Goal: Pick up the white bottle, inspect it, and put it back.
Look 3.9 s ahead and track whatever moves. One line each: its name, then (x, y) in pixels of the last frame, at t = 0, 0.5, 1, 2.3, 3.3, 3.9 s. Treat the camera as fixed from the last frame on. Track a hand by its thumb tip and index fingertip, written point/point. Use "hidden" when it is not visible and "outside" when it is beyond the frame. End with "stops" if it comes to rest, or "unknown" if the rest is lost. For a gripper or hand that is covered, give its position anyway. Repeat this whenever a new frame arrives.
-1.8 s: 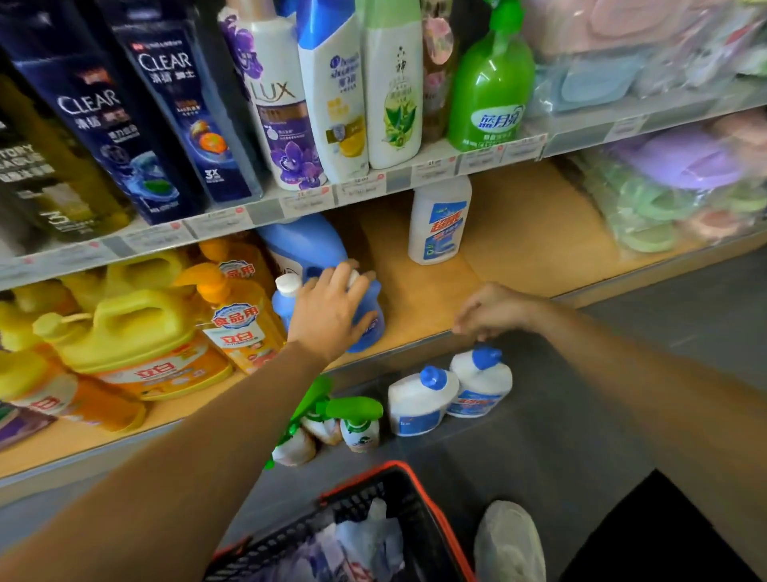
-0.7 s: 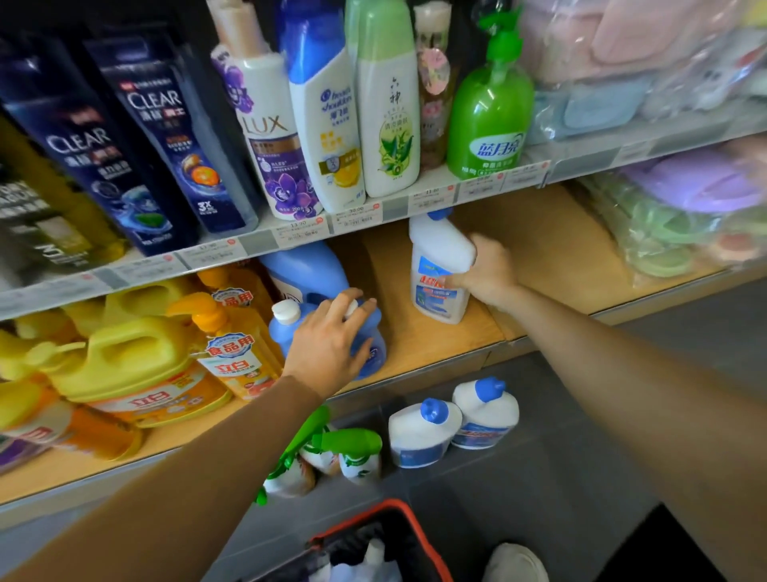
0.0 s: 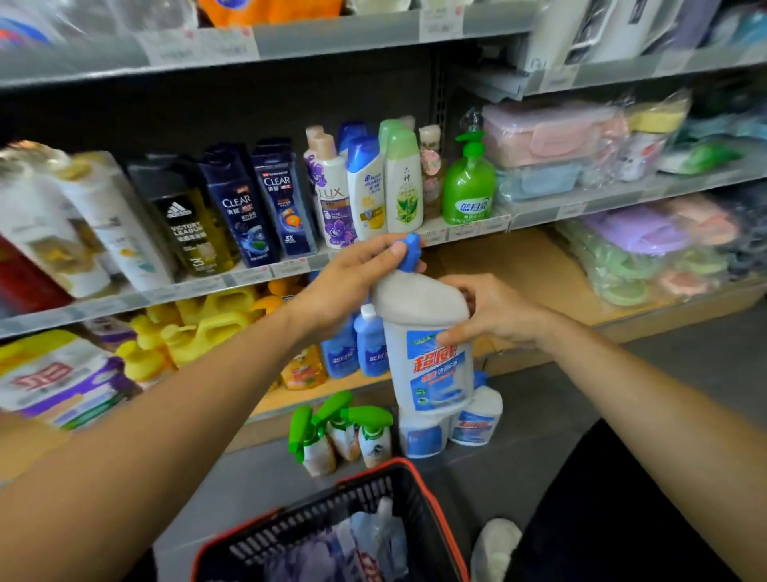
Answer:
white cleaner bottle with blue cap: (427, 336) (329, 375) (341, 416) (383, 326) (359, 380) (332, 393)
left hand: (401, 248)/(419, 246) (303, 274)/(311, 250) (349, 333)/(349, 328) (369, 395)/(366, 366) (343, 359)/(348, 315) (349, 362)/(327, 348)
right hand: (437, 342)/(426, 302) (352, 356)/(345, 308) (379, 401)/(366, 348) (423, 291)/(419, 293) (359, 393)/(371, 357) (346, 419)/(354, 367)

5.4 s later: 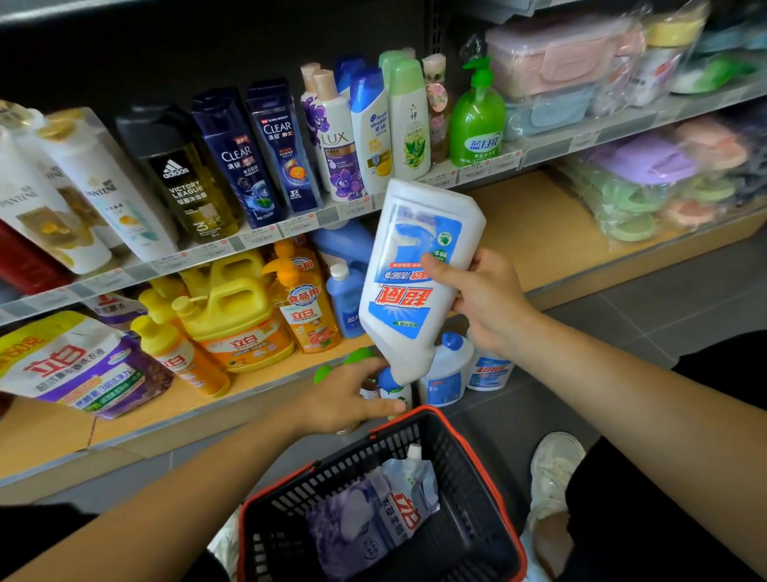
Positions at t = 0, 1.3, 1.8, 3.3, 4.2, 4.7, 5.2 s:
white cleaner bottle with blue cap: (418, 274) (457, 257) (456, 249) (457, 232) (433, 218) stops
white cleaner bottle with blue cap: (490, 367) (490, 367) (490, 367) (490, 367) (493, 352) (503, 298) (474, 257)
white cleaner bottle with blue cap: (446, 372) (446, 372) (446, 372) (446, 372) (445, 370) (423, 367) (411, 369)
spray bottle with green trigger: (394, 390) (394, 390) (391, 385) (417, 258) (410, 252) stops
left hand: (403, 402)/(404, 368) (414, 300)/(410, 301) (389, 382)/(389, 357) (415, 238)/(408, 218) (453, 341)/(458, 315) (437, 341)/(431, 323) (407, 346)/(412, 325)
right hand: (422, 263)/(428, 253) (448, 264)/(462, 229) (465, 239)/(491, 227) (459, 248)/(479, 208) (481, 336)/(487, 323) (496, 254)/(506, 257) (469, 221)/(472, 215)

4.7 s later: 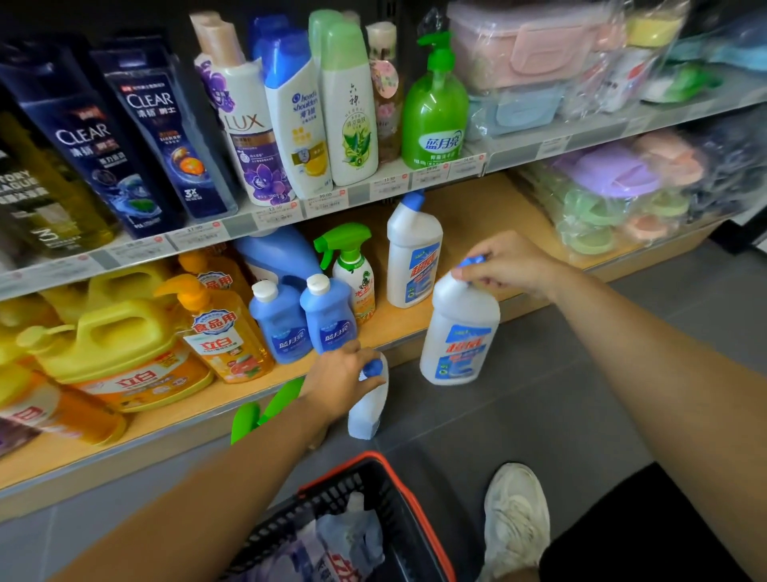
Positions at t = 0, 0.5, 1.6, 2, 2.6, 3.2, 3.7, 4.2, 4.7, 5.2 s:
white cleaner bottle with blue cap: (460, 328) (428, 279) (415, 248) (400, 230) stops
white cleaner bottle with blue cap: (369, 398) (355, 401) (379, 393) (407, 325) (434, 271) stops
spray bottle with green trigger: (288, 398) (288, 398) (288, 398) (288, 398) (288, 398) (326, 399) (351, 357) (373, 296) (358, 280) (340, 273)
spray bottle with green trigger: (247, 424) (247, 424) (247, 424) (247, 424) (247, 424) (247, 424) (247, 424) (265, 445) (267, 438) (334, 388)
left hand: (384, 374)/(379, 350) (350, 378)/(356, 352) (378, 397)/(374, 360) (402, 321)/(387, 286) (325, 383)/(317, 348) (323, 381)/(312, 368) (326, 341)/(319, 328) (266, 429)/(232, 419) (265, 430)/(252, 411) (313, 361)/(314, 343)
right hand: (453, 276)/(465, 278) (423, 235)/(428, 227) (415, 268)/(446, 233) (425, 341)/(406, 304) (433, 285)/(444, 254) (401, 347)/(418, 336) (347, 383)/(350, 340) (364, 313)/(384, 288) (355, 303)/(379, 281) (358, 403)/(342, 362)

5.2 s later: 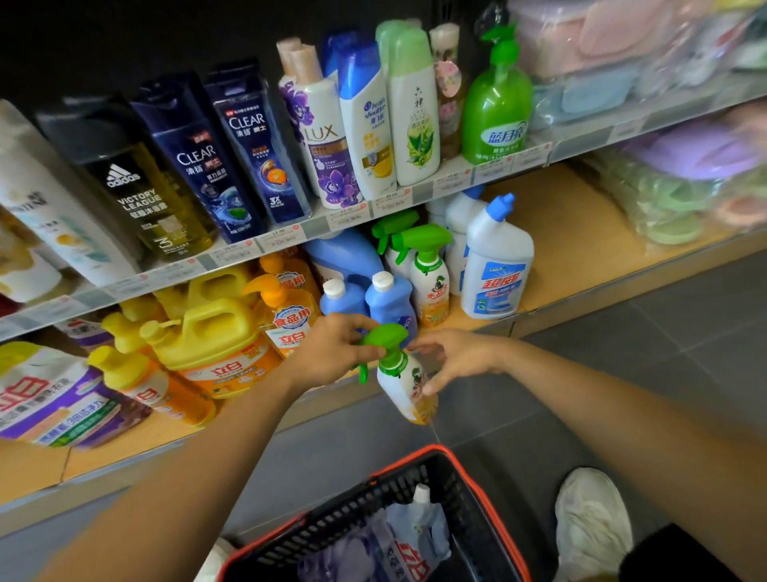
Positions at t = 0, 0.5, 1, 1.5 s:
spray bottle with green trigger: (404, 378) (450, 292) (438, 285) (437, 283)
left hand: (382, 353)/(381, 337) (387, 284)/(381, 261) (390, 297)/(384, 272) (379, 305)/(383, 259)
right hand: (424, 395)/(406, 356) (438, 322)/(452, 286) (423, 310)/(444, 285) (438, 326)/(445, 300)

